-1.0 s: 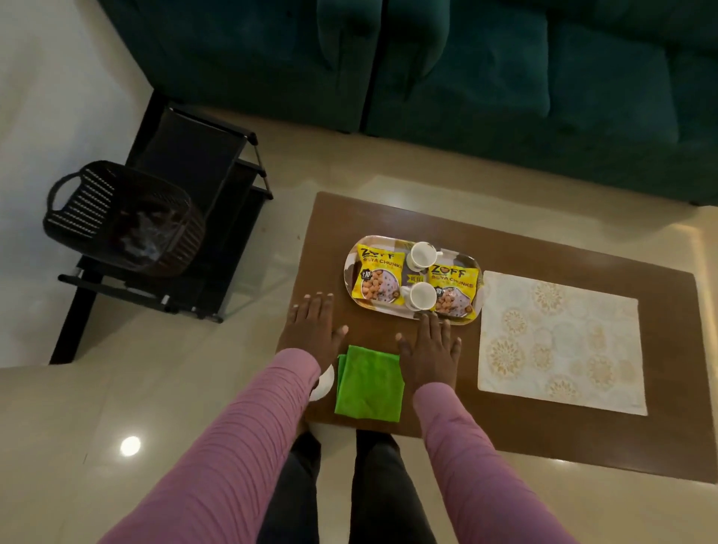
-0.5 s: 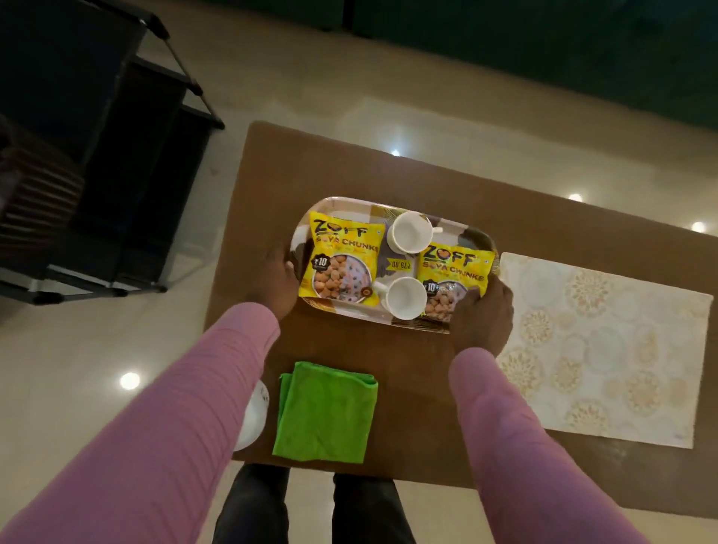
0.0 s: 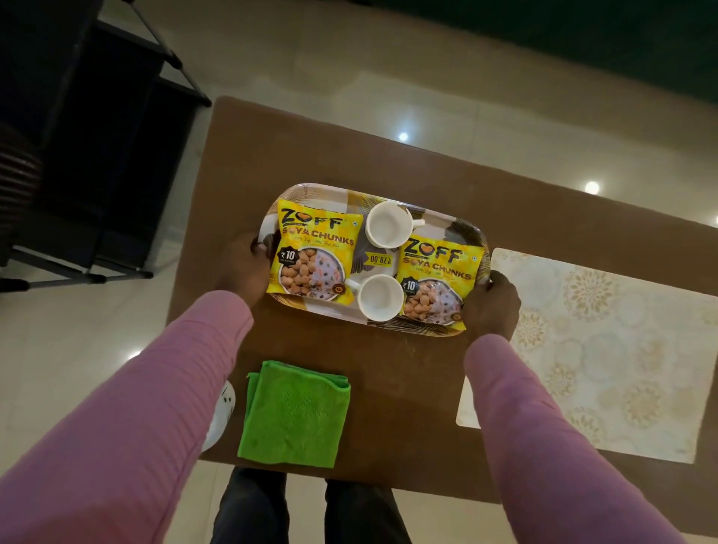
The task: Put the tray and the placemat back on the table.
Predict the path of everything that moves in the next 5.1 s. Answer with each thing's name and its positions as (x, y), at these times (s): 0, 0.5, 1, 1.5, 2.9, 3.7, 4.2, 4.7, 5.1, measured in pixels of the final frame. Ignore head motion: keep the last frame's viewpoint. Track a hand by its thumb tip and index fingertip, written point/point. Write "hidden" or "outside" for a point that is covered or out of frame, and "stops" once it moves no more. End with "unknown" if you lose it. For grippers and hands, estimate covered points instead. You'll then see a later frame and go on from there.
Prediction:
serving tray with cups and snack packets: (375, 259) (376, 267) (421, 353) (585, 495) (595, 363) (589, 352) stops
left hand: (258, 242)/(265, 241) (256, 251)/(260, 242) (240, 315)/(252, 301) (325, 438)/(326, 405) (486, 355)/(479, 343) (572, 372)/(546, 343) outside outside/(656, 538) outside
right hand: (489, 279)/(484, 280) (493, 286)/(486, 285) (597, 396)/(575, 383) outside (713, 386)/(693, 380) outside outside outside outside

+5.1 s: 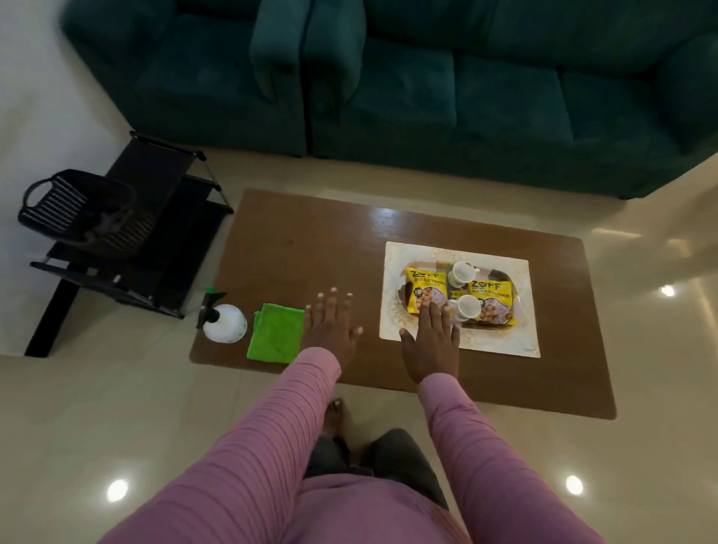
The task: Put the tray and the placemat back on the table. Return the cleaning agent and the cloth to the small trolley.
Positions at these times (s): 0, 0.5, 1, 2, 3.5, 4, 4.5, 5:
white spray bottle: (222, 321) (222, 321) (222, 321) (232, 327) (9, 229) (29, 184) (79, 207) (89, 217)
folded green cloth: (276, 334) (276, 334) (276, 334) (277, 330) (48, 234) (51, 186) (96, 202) (111, 218)
left hand: (355, 324)/(346, 290) (291, 363)/(280, 325) (200, 354)/(195, 304) (228, 320)/(228, 290) outside (3, 165)/(2, 139) (66, 196)/(77, 176) (69, 207)/(79, 185)
right hand: (405, 327)/(427, 301) (346, 356)/(368, 326) (284, 334)/(308, 309) (282, 333)/(295, 334) (56, 222)/(85, 221) (60, 177)/(80, 179) (100, 200)/(112, 204) (122, 220)/(142, 218)

